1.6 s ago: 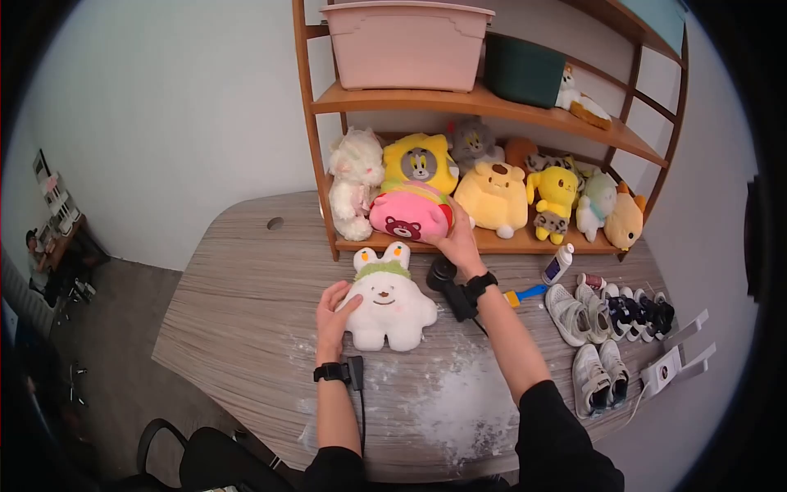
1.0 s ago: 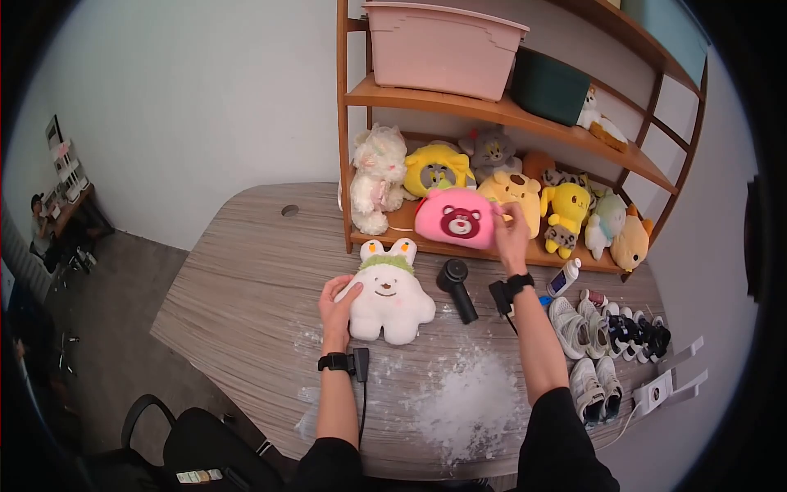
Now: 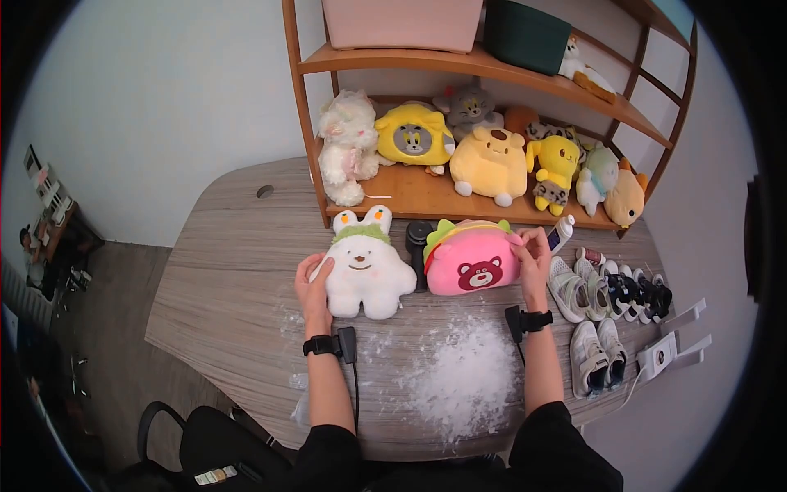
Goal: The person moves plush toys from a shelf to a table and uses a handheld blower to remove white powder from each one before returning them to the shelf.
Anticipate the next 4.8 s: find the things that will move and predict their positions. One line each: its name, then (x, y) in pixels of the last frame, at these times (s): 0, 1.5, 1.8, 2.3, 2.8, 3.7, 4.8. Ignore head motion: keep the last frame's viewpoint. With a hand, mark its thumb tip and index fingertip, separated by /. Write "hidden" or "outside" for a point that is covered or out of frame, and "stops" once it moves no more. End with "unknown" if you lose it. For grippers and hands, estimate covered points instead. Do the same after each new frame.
pink burger bear plush: (471, 258) (442, 280) stops
white bunny plush: (364, 267) (333, 263) stops
blue-handled paintbrush: hidden (473, 251) (490, 257) (491, 252) (511, 249) (527, 244) (529, 251)
black handheld blower: (418, 246) (418, 246) (418, 246) (418, 246) (420, 232) (339, 181) (232, 274)
left hand: (331, 261)/(320, 256) (438, 307)/(408, 251) (436, 308)/(407, 250) (433, 306)/(405, 250) (407, 251)/(393, 237) (333, 205)/(298, 194) (362, 291)/(329, 247)
right hand: (514, 247)/(524, 244) (479, 271)/(477, 248) (495, 266)/(499, 253) (503, 271)/(516, 269) (508, 270)/(521, 277) (521, 267)/(527, 278) (514, 264)/(532, 257)

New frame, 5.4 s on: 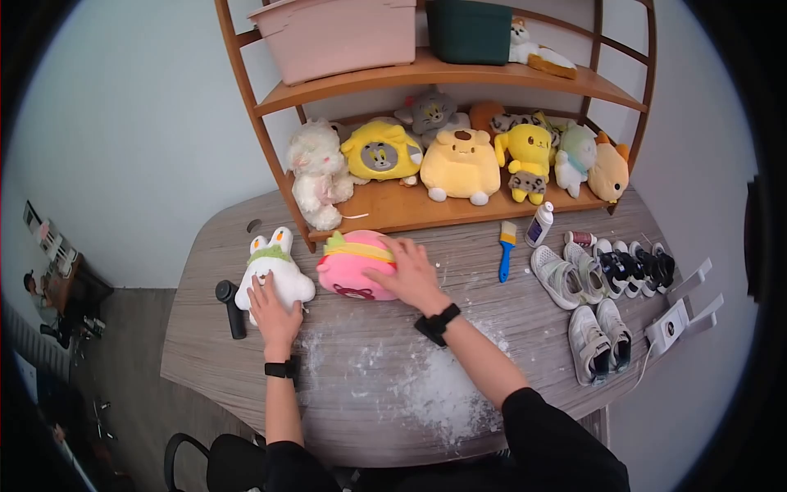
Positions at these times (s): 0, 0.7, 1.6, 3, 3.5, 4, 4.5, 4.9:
white bunny plush: (274, 276) (273, 271) (283, 276) (236, 316) stops
round pale yellow dog plush: (460, 165) (460, 163) (437, 241) (430, 250) stops
yellow dog plush in leopard outfit: (528, 159) (528, 159) (528, 159) (469, 168) (391, 275) (271, 249) stops
left hand: (296, 304)/(269, 274) (297, 304)/(268, 273) (300, 307)/(269, 275) (300, 307)/(265, 277) (387, 311)/(368, 289) (271, 264)/(257, 266) (288, 264)/(265, 259) (293, 253)/(295, 256)
right hand: (368, 276)/(384, 238) (476, 171)/(499, 176) (464, 244)/(483, 239) (474, 192)/(480, 190) (405, 304)/(415, 297) (460, 293)/(459, 299) (492, 227)/(489, 228) (433, 171)/(438, 155)

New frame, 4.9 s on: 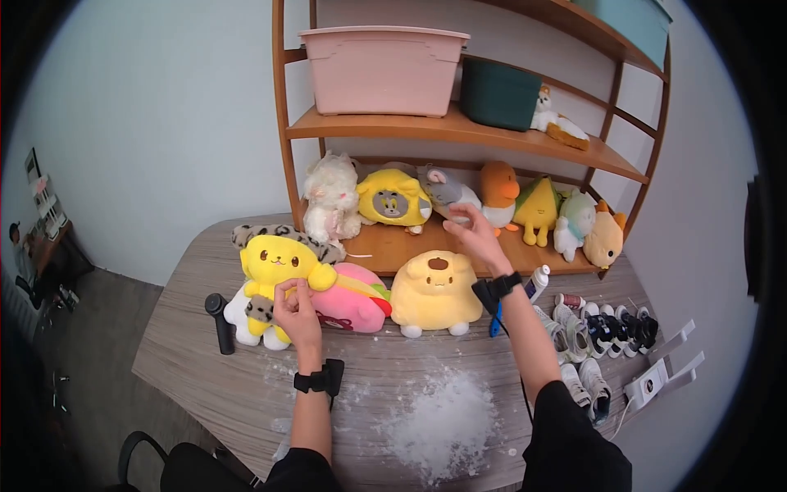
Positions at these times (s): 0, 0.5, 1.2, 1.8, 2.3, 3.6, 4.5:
yellow plush with gray cat face: (393, 199) (386, 202) (439, 181) (502, 224) (512, 299) (517, 305) (509, 306)
left hand: (301, 282)/(302, 285) (299, 280)/(299, 284) (310, 280)/(311, 285) (454, 370)/(455, 343) (453, 374)/(446, 330) (452, 374)/(451, 334) (455, 361)/(453, 331)
right hand: (447, 225)/(452, 209) (398, 199)/(404, 182) (483, 168)/(490, 175) (536, 205)/(542, 201) (540, 293)/(549, 290) (516, 314)/(553, 297) (522, 315)/(560, 297)

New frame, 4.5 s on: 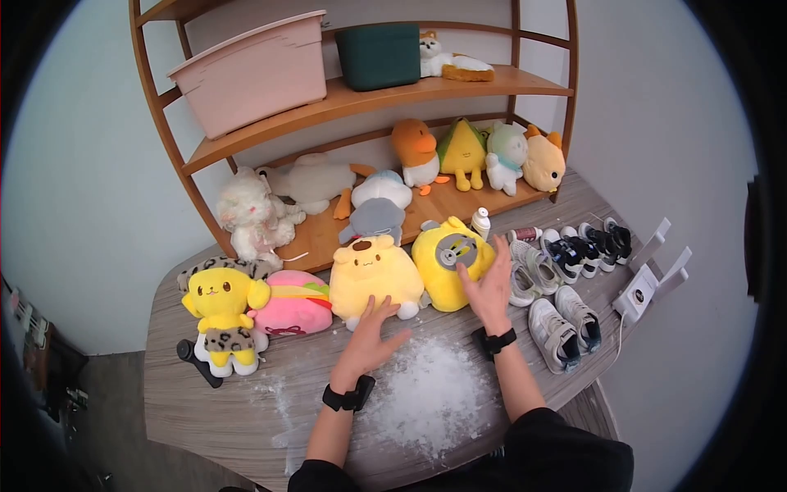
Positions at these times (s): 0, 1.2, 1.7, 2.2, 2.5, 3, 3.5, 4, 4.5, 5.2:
gray cat cupcake plush: (378, 207) (335, 200) (317, 260) stops
orange and white duck plush: (417, 154) (417, 154) (417, 154) (417, 154) (406, 152) (398, 158) (394, 188) (268, 387) (179, 415) (193, 413)
left hand: (409, 335)/(398, 305) (394, 332)/(383, 314) (397, 339)/(389, 319) (389, 352)/(391, 329) (377, 347)/(380, 320) (369, 340)/(370, 316) (358, 346)/(348, 303) (341, 394)/(317, 362) (185, 426)/(188, 410) (183, 395)/(171, 392)
right hand: (465, 267)/(500, 237) (377, 200)/(369, 196) (368, 254)/(371, 247) (401, 170)/(425, 157) (402, 166)/(434, 148) (403, 167)/(431, 154) (425, 178)/(408, 179) (319, 389)/(308, 342) (355, 379)/(344, 360) (449, 282)/(443, 268)

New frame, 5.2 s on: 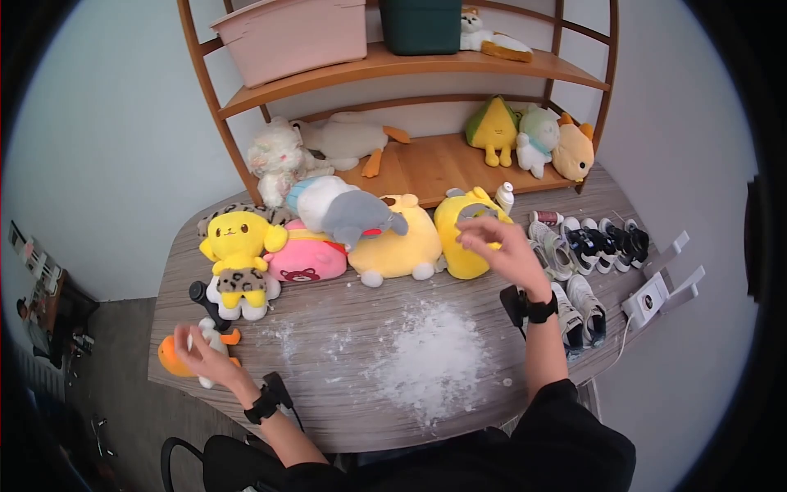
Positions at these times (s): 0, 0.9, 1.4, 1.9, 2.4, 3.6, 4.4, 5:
white plush with green hood: (536, 139) (536, 136) (545, 121) (440, 248) (289, 310) (263, 347) stops
round orange fish plush: (573, 149) (573, 149) (573, 149) (573, 149) (573, 149) (573, 146) (573, 152) (468, 247)
left hand: (190, 329)/(179, 326) (275, 240)/(281, 242) (292, 241)/(298, 243) (390, 299)/(392, 278) (295, 346)/(279, 327) (365, 285)/(356, 273) (358, 297)/(347, 285) (392, 320)/(375, 286)
right hand: (468, 241)/(463, 228) (521, 155)/(539, 165) (548, 133)/(545, 138) (477, 290)/(469, 259) (385, 323)/(383, 309) (576, 164)/(589, 165) (583, 151)/(585, 157) (519, 234)/(499, 229)

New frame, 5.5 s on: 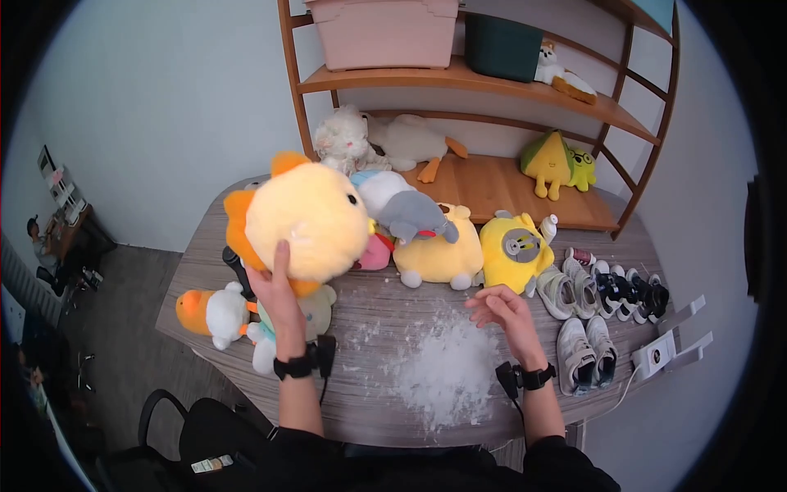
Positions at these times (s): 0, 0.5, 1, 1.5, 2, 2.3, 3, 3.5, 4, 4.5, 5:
round orange fish plush: (303, 225) (315, 215) stops
green and yellow triangular plush: (547, 162) (547, 162) (547, 162) (547, 162) (554, 161) (551, 142) (499, 235) (496, 244) (486, 218) stops
left hand: (285, 240)/(266, 231) (317, 247)/(272, 233) (357, 221)/(361, 222) (359, 221)/(362, 223) (363, 222)/(366, 228) (360, 221)/(365, 227) (371, 225)/(378, 229) (376, 226)/(382, 230) (366, 226)/(374, 229) stops
right hand: (491, 298)/(479, 295) (495, 293)/(486, 292) (566, 186)/(560, 186) (557, 193)/(557, 186) (572, 166)/(577, 173) (584, 149)/(586, 153) (530, 254)/(542, 256) (517, 251)/(529, 217) (512, 243)/(534, 203) (580, 186)/(578, 187) (559, 203)/(570, 200)

